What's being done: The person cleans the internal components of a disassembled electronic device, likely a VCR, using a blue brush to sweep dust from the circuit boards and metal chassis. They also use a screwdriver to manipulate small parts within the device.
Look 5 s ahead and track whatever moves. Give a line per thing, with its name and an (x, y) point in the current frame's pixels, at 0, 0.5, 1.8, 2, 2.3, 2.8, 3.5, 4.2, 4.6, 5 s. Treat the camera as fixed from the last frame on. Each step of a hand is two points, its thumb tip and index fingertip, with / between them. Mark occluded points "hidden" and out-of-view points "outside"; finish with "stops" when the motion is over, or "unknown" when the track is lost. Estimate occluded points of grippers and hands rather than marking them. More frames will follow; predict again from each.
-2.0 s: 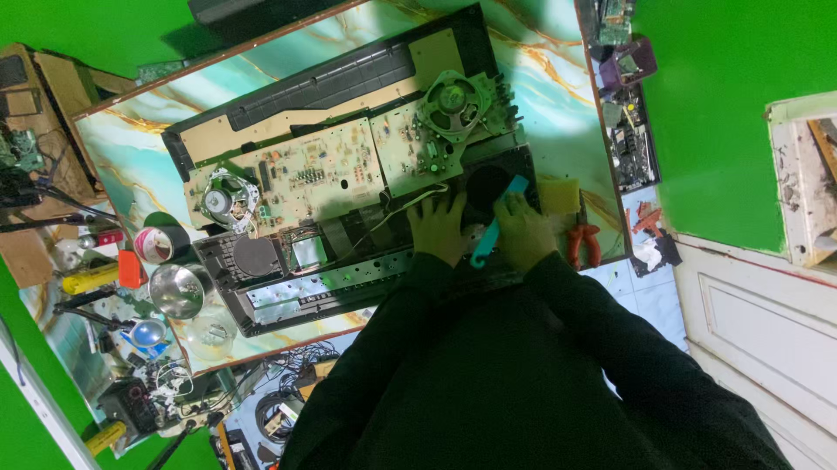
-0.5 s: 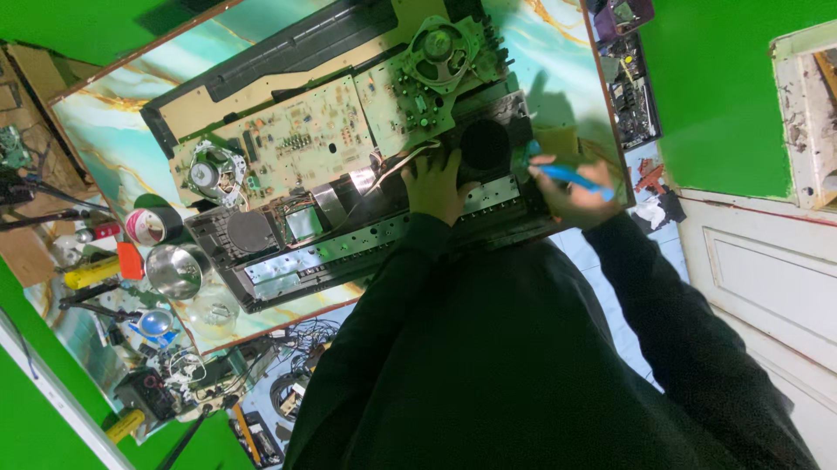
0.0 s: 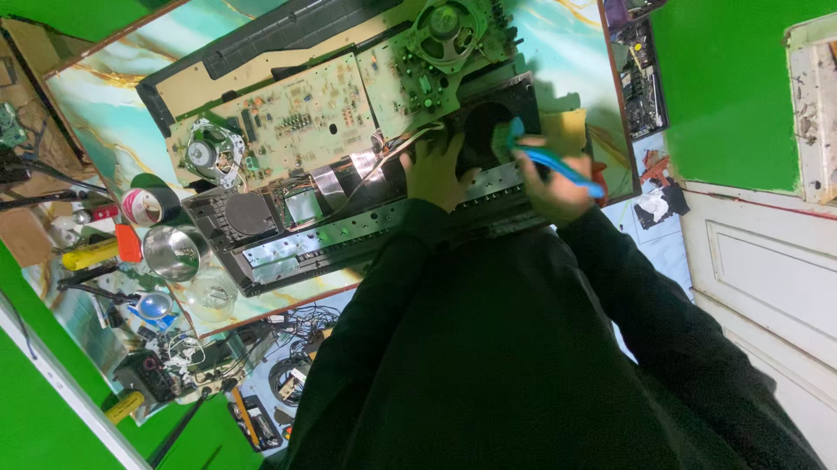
blue cleaning brush: (549, 159) (506, 162) (543, 142) (528, 140) (523, 129) (530, 109) (528, 122) (523, 131) (544, 122) (566, 111)
left hand: (474, 174)/(457, 132) (467, 184)/(444, 134) (469, 176)/(461, 136) (471, 172)/(459, 136) (470, 173)/(458, 139) (475, 173)/(463, 139) (475, 176)/(462, 143) (485, 149)/(479, 98) (476, 157)/(476, 111) (478, 164)/(471, 131)
right hand: (516, 162)/(520, 156) (510, 163)/(494, 145) (521, 132)/(519, 133) (527, 142)/(528, 134) (530, 133)/(527, 118) (531, 108)/(528, 79) (528, 124)/(521, 101) (530, 128)/(514, 107) (535, 120)/(530, 106) (563, 122)/(553, 108)

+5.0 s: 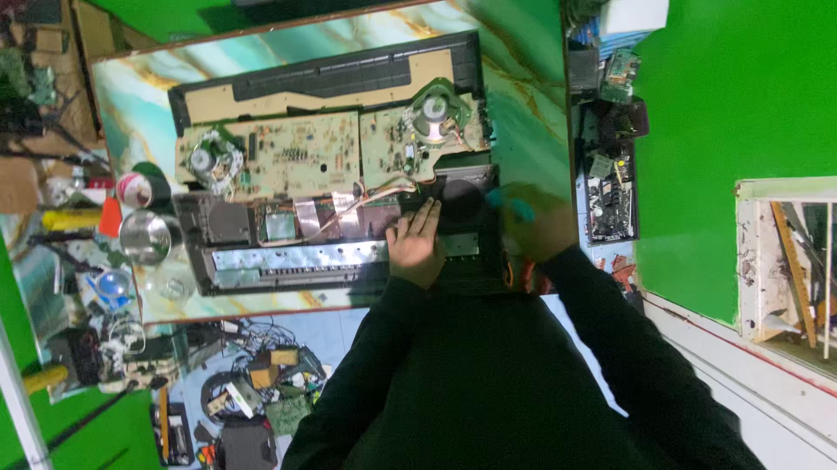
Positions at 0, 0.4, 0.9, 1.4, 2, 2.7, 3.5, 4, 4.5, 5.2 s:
blue cleaning brush: (514, 205) (529, 220) (504, 266) (398, 347) (281, 361) (247, 296) (261, 220) (270, 219) (243, 244) (267, 242)
left hand: (436, 229)/(435, 200) (439, 253)/(432, 261) (413, 313)/(409, 290) (318, 404)/(314, 387) (220, 399)/(218, 385) (178, 307)/(179, 295) (231, 219)/(209, 180) (233, 225)/(212, 182) (233, 228)/(215, 185) (232, 219)/(224, 186)
right hand: (510, 213)/(503, 200) (506, 220)/(508, 214) (498, 262)/(478, 264) (383, 365)/(376, 360) (262, 380)/(257, 369) (211, 307)/(210, 289) (259, 223)/(254, 198) (267, 224)/(259, 205) (246, 244)/(238, 223) (265, 244)/(271, 244)

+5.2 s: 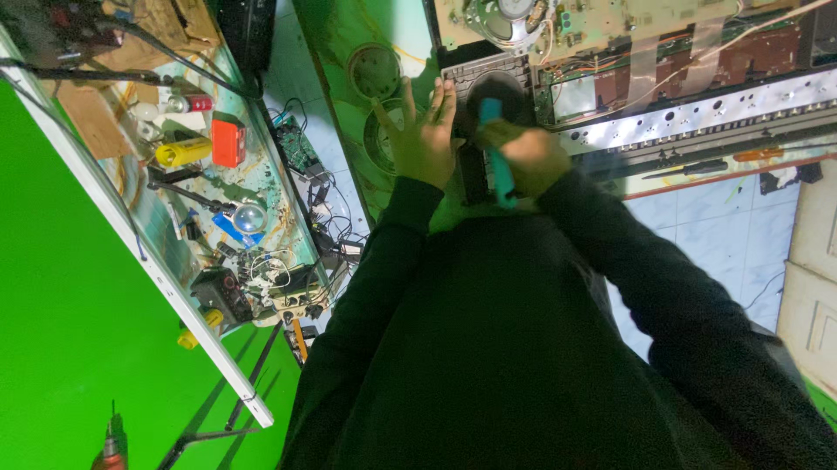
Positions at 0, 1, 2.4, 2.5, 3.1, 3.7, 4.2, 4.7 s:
blue cleaning brush: (497, 153) (490, 120) (503, 131) (476, 133) (487, 128) (489, 124) (498, 110) (497, 127)
left hand: (446, 129)/(449, 80) (460, 138)/(448, 80) (461, 130)/(450, 74) (455, 128)/(447, 74) (454, 132)/(444, 74) (455, 130)/(445, 73) (463, 144)/(445, 72) (462, 146)/(444, 69)
right hand: (495, 155)/(502, 154) (499, 147)/(496, 122) (514, 150)/(517, 148) (491, 151)/(494, 148) (490, 151)/(506, 153) (494, 140)/(499, 138) (494, 116)/(474, 102) (486, 122)/(469, 115)

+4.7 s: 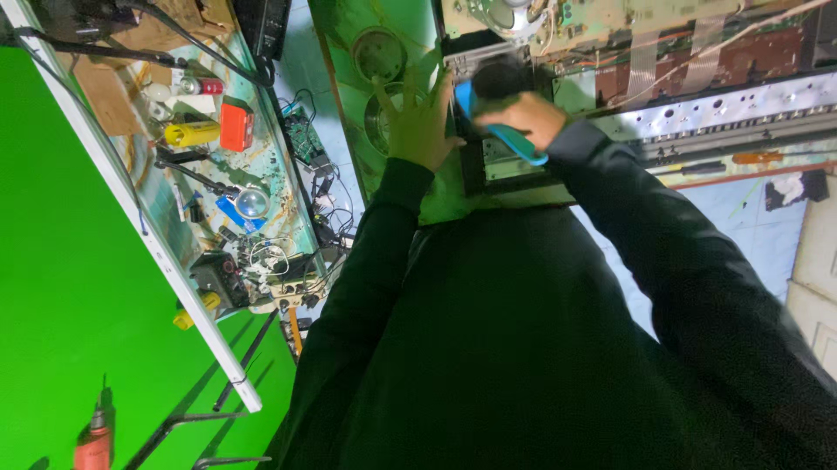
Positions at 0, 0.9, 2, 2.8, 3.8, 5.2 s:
blue cleaning brush: (498, 128) (555, 74) (510, 105) (522, 96) (541, 57) (513, 137)
left hand: (463, 145)/(448, 68) (471, 146)/(441, 70) (466, 153)/(443, 67) (463, 153)/(441, 71) (466, 152)/(443, 78) (471, 140)/(459, 88)
right hand: (488, 122)/(472, 115) (514, 76)/(508, 72) (490, 108)/(478, 98) (497, 95)/(488, 86) (503, 65)/(490, 58) (503, 142)/(494, 127)

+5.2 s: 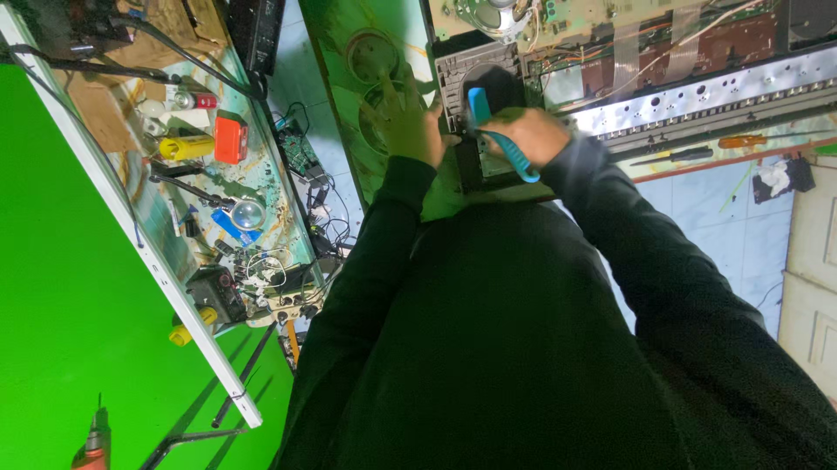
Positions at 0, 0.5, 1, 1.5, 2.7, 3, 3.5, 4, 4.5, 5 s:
blue cleaning brush: (500, 137) (499, 135) (492, 145) (505, 136) (477, 127) (496, 111) (495, 108) (481, 112) (474, 126) (501, 95)
left hand: (460, 141)/(446, 91) (456, 141)/(442, 89) (456, 136)/(443, 89) (454, 145)/(438, 96) (452, 148)/(434, 109) (451, 149)/(433, 109) (452, 147)/(433, 109) (451, 147)/(432, 114) stops
right hand: (491, 142)/(481, 129) (517, 146)/(508, 141) (500, 144)/(515, 156) (511, 156)/(523, 150) (474, 132)/(460, 118) (493, 124)/(473, 99) (485, 112)/(472, 112) (468, 121)/(460, 114) (471, 125)/(459, 121) (479, 116)/(475, 118)

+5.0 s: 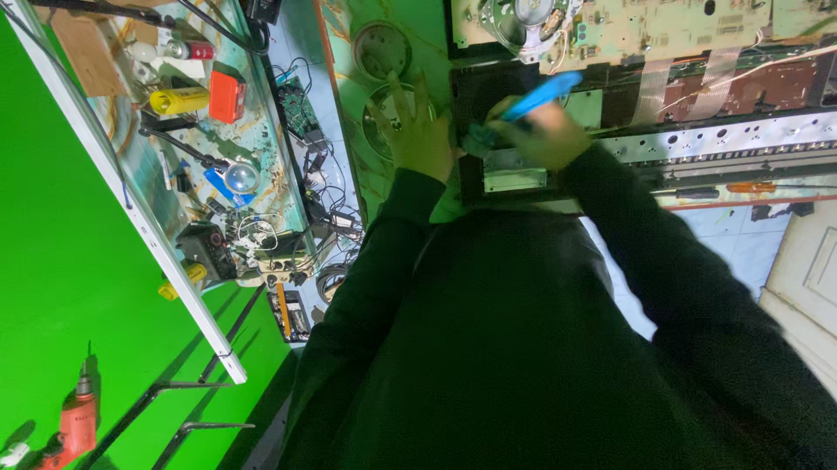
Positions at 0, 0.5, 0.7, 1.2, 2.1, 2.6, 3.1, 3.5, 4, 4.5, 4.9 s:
blue cleaning brush: (524, 106) (555, 107) (544, 126) (540, 120) (504, 129) (494, 144) (489, 138) (482, 139) (494, 137) (507, 134) (518, 135)
left hand: (461, 156)/(446, 118) (463, 155)/(445, 113) (463, 154)/(448, 115) (465, 146)/(451, 111) (463, 152)/(447, 127) (467, 152)/(452, 127) (464, 153)/(452, 130) (463, 157)/(449, 131) (468, 160)/(447, 75) (465, 156)/(447, 68) (470, 152)/(446, 66)
right hand: (498, 127)/(493, 127) (525, 118)/(520, 113) (521, 129)/(516, 122) (510, 134)/(499, 120) (510, 132)/(492, 115) (499, 151)/(483, 127) (494, 149)/(476, 126) (489, 146)/(474, 121) (502, 148)/(489, 121) (498, 150)/(472, 119) (524, 139)/(508, 120)

